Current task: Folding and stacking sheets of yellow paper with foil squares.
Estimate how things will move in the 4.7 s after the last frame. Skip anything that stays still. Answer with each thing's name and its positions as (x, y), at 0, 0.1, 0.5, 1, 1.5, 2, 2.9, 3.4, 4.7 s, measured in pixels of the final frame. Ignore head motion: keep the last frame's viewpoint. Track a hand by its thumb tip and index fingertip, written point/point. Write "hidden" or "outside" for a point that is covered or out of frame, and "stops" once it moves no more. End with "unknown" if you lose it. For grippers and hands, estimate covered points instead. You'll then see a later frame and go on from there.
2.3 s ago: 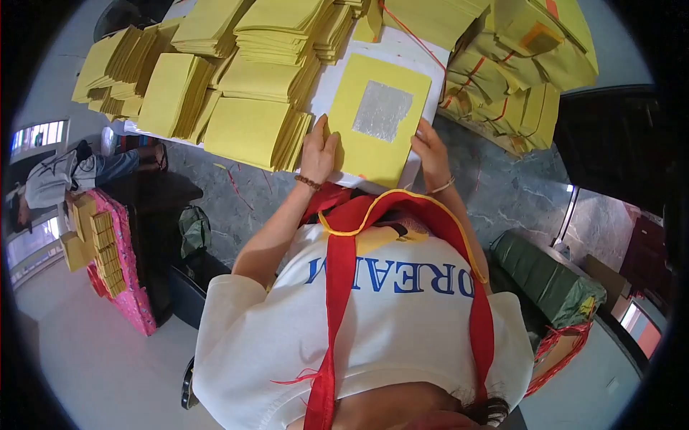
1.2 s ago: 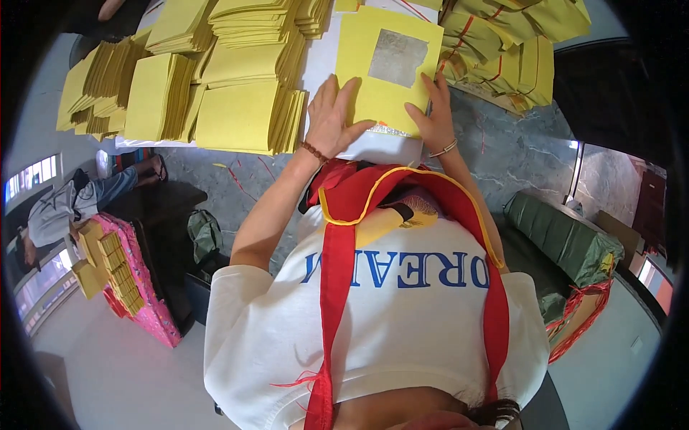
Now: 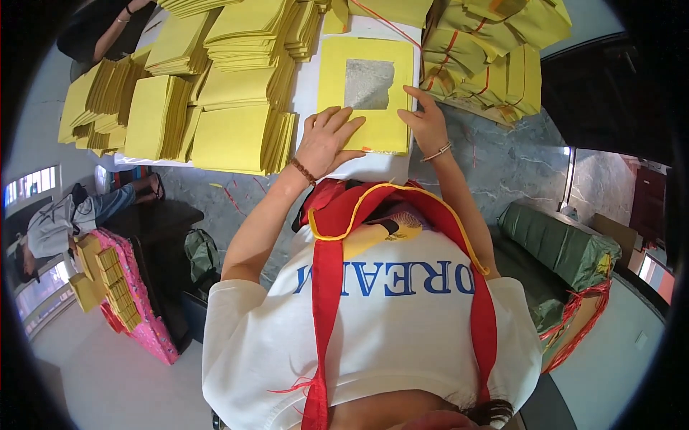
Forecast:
yellow sheets with silver foil square: (367, 91) (366, 92) (370, 88) (364, 54) (365, 72) (371, 77) stops
left hand: (360, 151)/(361, 120) (356, 146)/(360, 120) (352, 134)/(377, 117) (313, 93)/(330, 59) (344, 116)/(360, 98) (361, 129)/(363, 119) (353, 130)/(367, 116) (362, 155)/(370, 119) (346, 121)/(341, 117)
right hand: (401, 111)/(405, 88) (401, 110)/(406, 89) (411, 124)/(411, 108) (397, 138)/(396, 117) (398, 130)/(395, 120) (404, 124)/(398, 112) (407, 133)/(406, 122) (411, 130)/(411, 115) (411, 130)/(409, 114)

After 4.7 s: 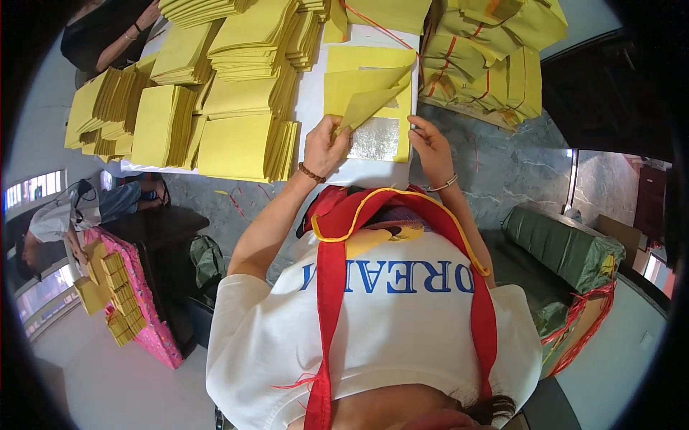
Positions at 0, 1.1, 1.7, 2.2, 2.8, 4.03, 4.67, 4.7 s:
yellow sheets with silver foil square: (368, 88) (364, 86) (371, 103) (333, 57) (312, 49) (385, 112) (385, 119) (387, 120)
left hand: (347, 129)/(342, 125) (334, 129)/(345, 110) (363, 149)/(361, 120) (317, 98)/(311, 96) (296, 103)/(291, 102) (317, 103)/(288, 89) (343, 110)/(344, 87) (350, 114)/(347, 89)
right hand: (411, 136)/(409, 121) (401, 130)/(409, 107) (402, 124)/(403, 110) (404, 132)/(404, 118) (395, 120)/(390, 107) (419, 107)/(406, 98) (430, 119)/(419, 105) (432, 118)/(420, 104)

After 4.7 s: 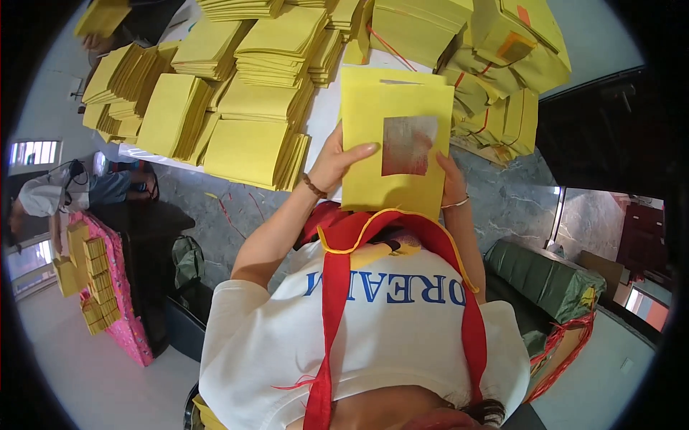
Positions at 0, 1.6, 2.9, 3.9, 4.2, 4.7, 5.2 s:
yellow sheets with silver foil square: (396, 146) (398, 121) (392, 110) (349, 140) (352, 143) (364, 135) (364, 135)
left hand: (366, 137)/(364, 112) (350, 128)/(348, 109) (372, 129)/(368, 107) (325, 148)/(297, 118) (332, 159)/(321, 128) (426, 130)/(433, 104) (495, 53)/(497, 49)
right hand: (436, 149)/(426, 135) (447, 156)/(452, 134) (421, 149)/(423, 137) (407, 182)/(409, 170) (440, 164)/(441, 154) (513, 93)/(511, 86) (538, 37)/(529, 40)

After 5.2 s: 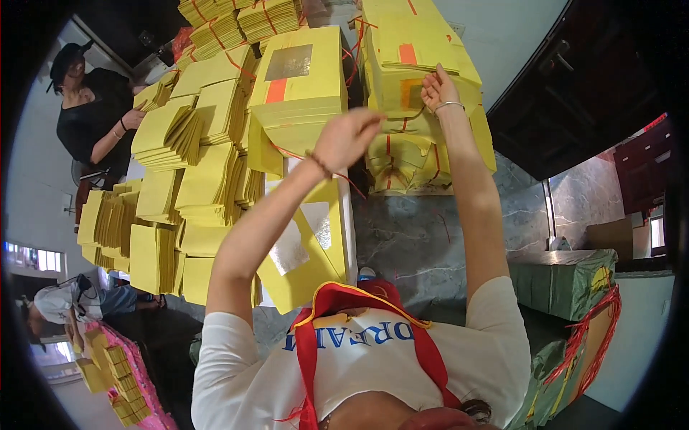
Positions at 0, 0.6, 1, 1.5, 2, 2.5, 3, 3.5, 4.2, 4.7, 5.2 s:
yellow sheets with orange stripe: (422, 48) (422, 45) (420, 42) (421, 47) (405, 20) (424, 33) (409, 178) (362, 189) (304, 232) stops
left hand: (376, 127)/(381, 119) (399, 65)/(395, 59) (395, 59)/(393, 55) (401, 63)/(396, 57) (380, 35)/(378, 39) (383, 59)/(391, 51) (374, 222)/(374, 208) (356, 224)/(351, 202) (334, 253)/(328, 243) (328, 245)/(333, 243) (322, 245)/(328, 247)
right hand: (437, 65)/(432, 72) (414, 71)/(430, 70) (414, 69)/(430, 70) (413, 69)/(431, 70) (411, 71)/(431, 70) (458, 80)/(440, 75) (428, 186)/(401, 170) (376, 194)/(349, 186) (346, 213)/(324, 209) (346, 216)/(330, 211) (334, 226)/(326, 216)

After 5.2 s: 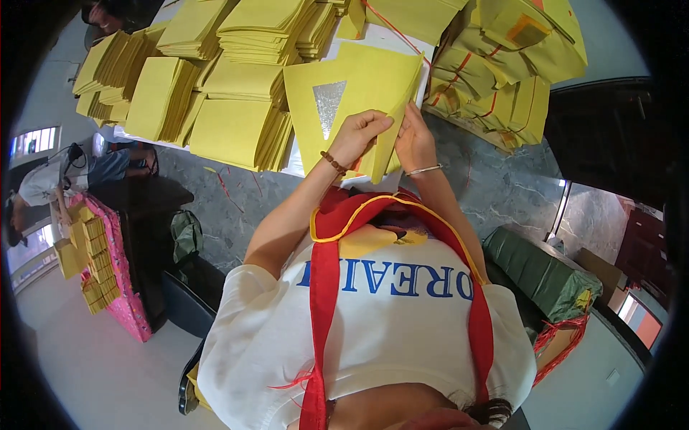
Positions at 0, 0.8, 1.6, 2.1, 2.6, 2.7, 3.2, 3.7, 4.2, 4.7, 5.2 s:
yellow sheets with orange stripe: (379, 95) (375, 96) (367, 93) (370, 91) (370, 91) (370, 91) (369, 91) (370, 91) (370, 91) (370, 90) (364, 91)
left hand: (387, 121)/(390, 126) (389, 125)/(393, 121) (389, 117)/(386, 103) (411, 141)/(399, 104) (392, 128)/(397, 110) (399, 130)/(399, 111) (406, 137)/(400, 111) (381, 127)/(385, 118) (407, 137)/(400, 111) (400, 130)/(396, 116) (391, 130)/(382, 100)
right hand: (410, 105)/(400, 93) (416, 112)/(395, 103) (427, 112)/(400, 99) (425, 113)/(397, 99) (425, 113)/(397, 98) (424, 114)/(398, 99) (424, 115)/(397, 101) (424, 116)/(398, 101) (424, 115)/(398, 101) (423, 114)/(398, 102) (400, 116)/(387, 104)

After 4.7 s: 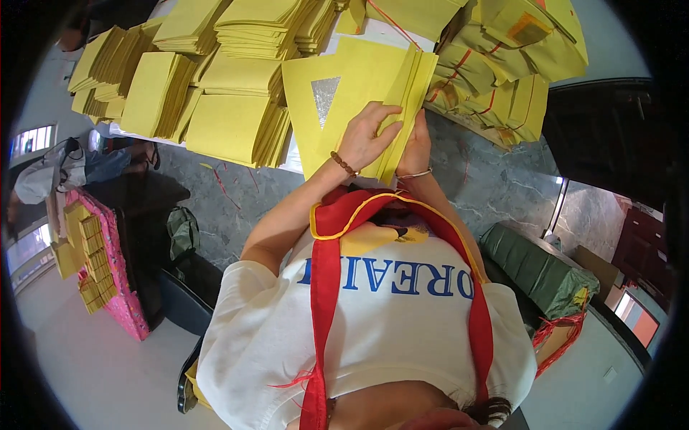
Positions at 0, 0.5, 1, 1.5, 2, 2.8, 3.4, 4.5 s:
yellow sheets with silver foil square: (319, 103) (319, 103) (319, 103) (319, 103) (319, 103) (338, 112) (338, 108) (395, 123)
yellow sheets with orange stripe: (369, 86) (363, 86) (372, 22) hidden outside hidden hidden hidden
plain yellow sheets: hidden (411, 91) (370, 115) (371, 107) (370, 108) (428, 101) (447, 115) hidden
left hand: (399, 126)/(396, 112) (390, 127)/(382, 96) (355, 63)/(374, 32) unknown
right hand: (423, 111)/(397, 98) (400, 112)/(386, 100) (400, 114)/(379, 107) (395, 114)/(379, 106) (398, 114)/(380, 106) (464, 112)/(445, 102) (489, 130)/(471, 116) (429, 120)/(411, 112)

